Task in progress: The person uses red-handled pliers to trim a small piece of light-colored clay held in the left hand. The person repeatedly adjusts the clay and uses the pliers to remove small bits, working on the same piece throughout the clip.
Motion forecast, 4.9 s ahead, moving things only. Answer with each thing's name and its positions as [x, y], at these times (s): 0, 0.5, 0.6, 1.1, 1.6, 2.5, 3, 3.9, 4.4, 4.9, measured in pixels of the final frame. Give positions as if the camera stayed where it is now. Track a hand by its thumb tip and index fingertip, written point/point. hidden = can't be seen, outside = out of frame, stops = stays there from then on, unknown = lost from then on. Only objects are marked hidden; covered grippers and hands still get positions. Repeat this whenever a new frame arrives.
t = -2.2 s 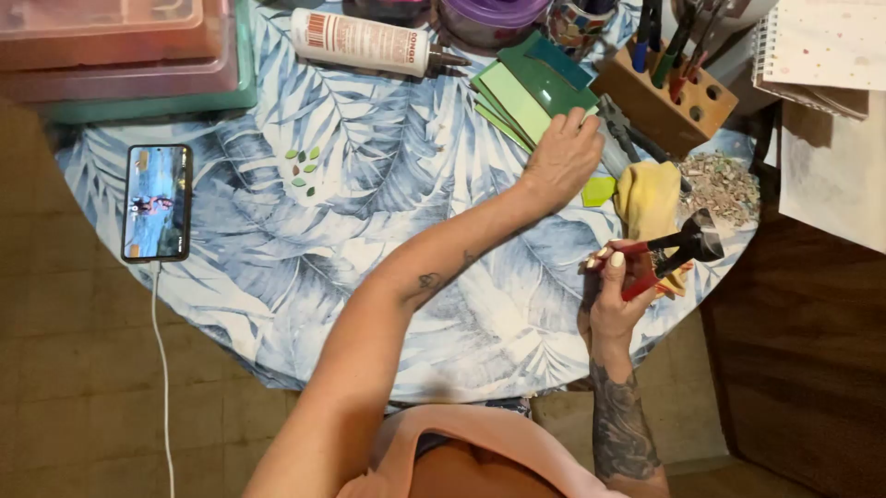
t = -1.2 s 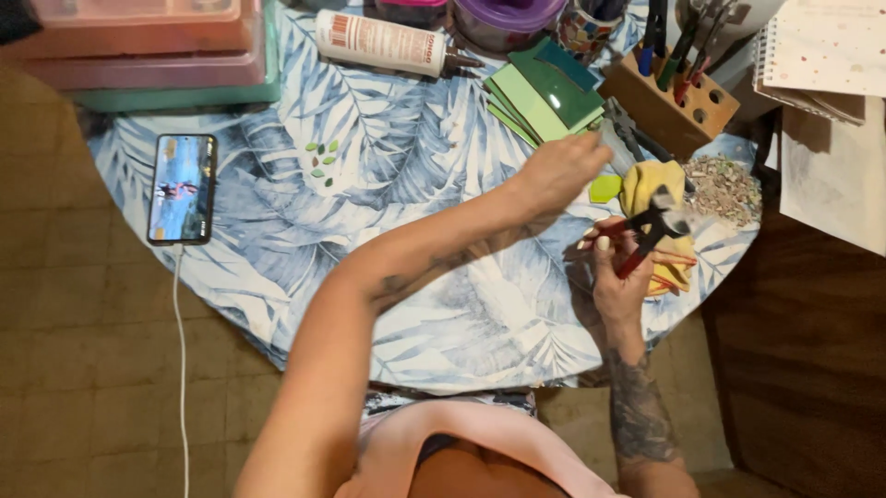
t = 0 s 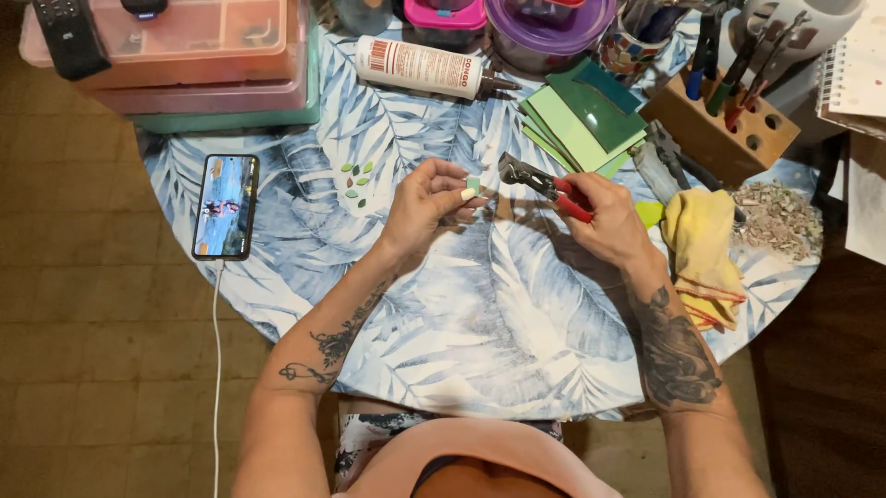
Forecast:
red-handled pliers: [541, 184] [530, 192] [527, 194] [526, 199] [529, 201] [505, 211] [546, 177] [524, 196] [515, 204] [506, 203]
left hand: [468, 192]/[466, 172] [476, 194]/[472, 181] [475, 195]/[473, 182] [478, 198]/[475, 187] [472, 192]/[476, 177] [454, 189]/[484, 181] [488, 234]/[518, 223] [462, 182]/[449, 169] [462, 183]/[446, 174] [457, 180]/[438, 175]
right hand: [563, 208]/[560, 183] [550, 213]/[553, 191] [549, 217]/[551, 193] [552, 223]/[551, 194] [554, 226]/[551, 203] [530, 220]/[541, 204] [561, 200]/[568, 184] [547, 223]/[547, 200] [537, 230]/[537, 196] [528, 239]/[525, 197]

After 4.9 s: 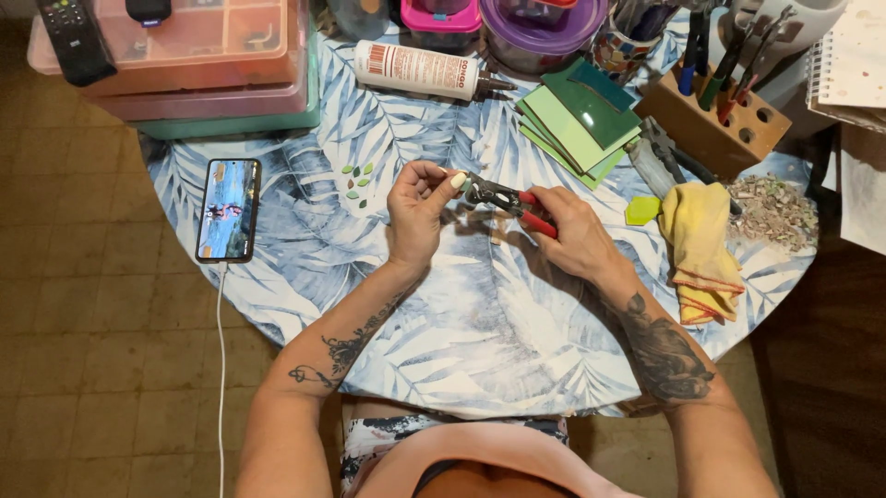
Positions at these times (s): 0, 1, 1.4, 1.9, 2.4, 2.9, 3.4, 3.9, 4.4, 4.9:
red-handled pliers: [507, 201] [523, 209] [520, 205] [522, 208] stops
small light green piece: [465, 185] [477, 200] [475, 195] [479, 197] [477, 195] [479, 197] [475, 196] [474, 196] [474, 196] [476, 207]
left hand: [458, 177]/[440, 173] [472, 198]/[470, 207] [467, 191]/[468, 205] [472, 191]/[473, 205] [470, 191]/[469, 208] [473, 193]/[470, 206] [466, 189]/[466, 207] [467, 189]/[467, 206] [468, 190]/[466, 207] [467, 202]/[472, 209]
right hand: [529, 235]/[525, 194] [547, 233]/[542, 202] [543, 235]/[537, 195] [547, 234]/[541, 202] [546, 236]/[537, 197] [545, 233]/[539, 198] [545, 240]/[536, 203] [544, 236]/[535, 211] [544, 233]/[537, 195] [546, 238]/[535, 197]

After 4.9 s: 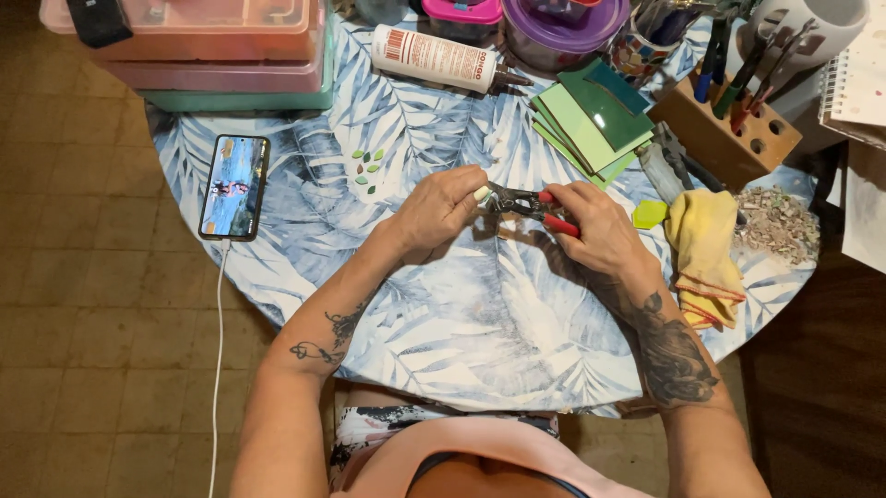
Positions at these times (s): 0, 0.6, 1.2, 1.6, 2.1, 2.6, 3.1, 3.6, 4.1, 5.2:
right hand: [554, 233]/[546, 191] [553, 235]/[544, 198] [554, 230]/[548, 200] [557, 226]/[554, 196] [559, 236]/[550, 194] [554, 229]/[548, 196] [556, 233]/[549, 193] [555, 231]/[549, 193] [556, 224]/[557, 206] [556, 229]/[551, 204]

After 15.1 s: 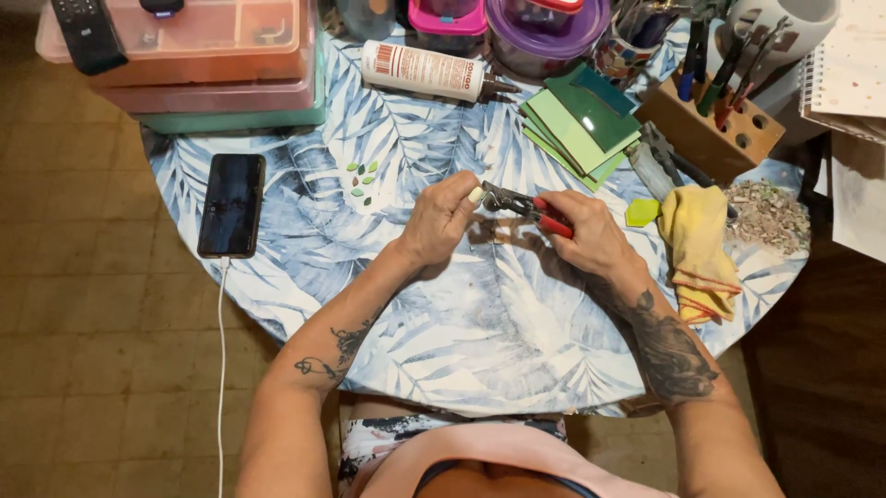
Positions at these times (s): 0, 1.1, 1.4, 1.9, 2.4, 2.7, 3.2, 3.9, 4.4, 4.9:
red-handled pliers: [523, 206] [526, 193] [537, 189] [543, 185] [552, 177] [552, 175] [550, 178] [541, 198] [542, 220] [537, 226]
small light green piece: [483, 195] [483, 196] [448, 188] [397, 176] [354, 166] stops
small light green piece: [503, 227] [503, 227] [503, 227] [503, 227] [504, 213] [505, 204] [507, 189] [494, 179] [499, 206] [493, 219]
left hand: [474, 192]/[471, 205] [480, 196]/[480, 202] [387, 183]/[385, 181] [376, 180]/[364, 176] [490, 242]/[484, 216] [510, 238]/[505, 221] [501, 192]/[507, 186] [487, 182]/[491, 159] [501, 211]/[506, 178] [496, 222]/[506, 190]
right hand: [544, 231]/[537, 200] [545, 222]/[542, 191] [552, 221]/[553, 186] [559, 215]/[559, 179] [564, 209]/[568, 176] [570, 212]/[570, 171] [566, 211]/[566, 175] [557, 225]/[550, 190] [557, 240]/[542, 209] [557, 249]/[539, 214]

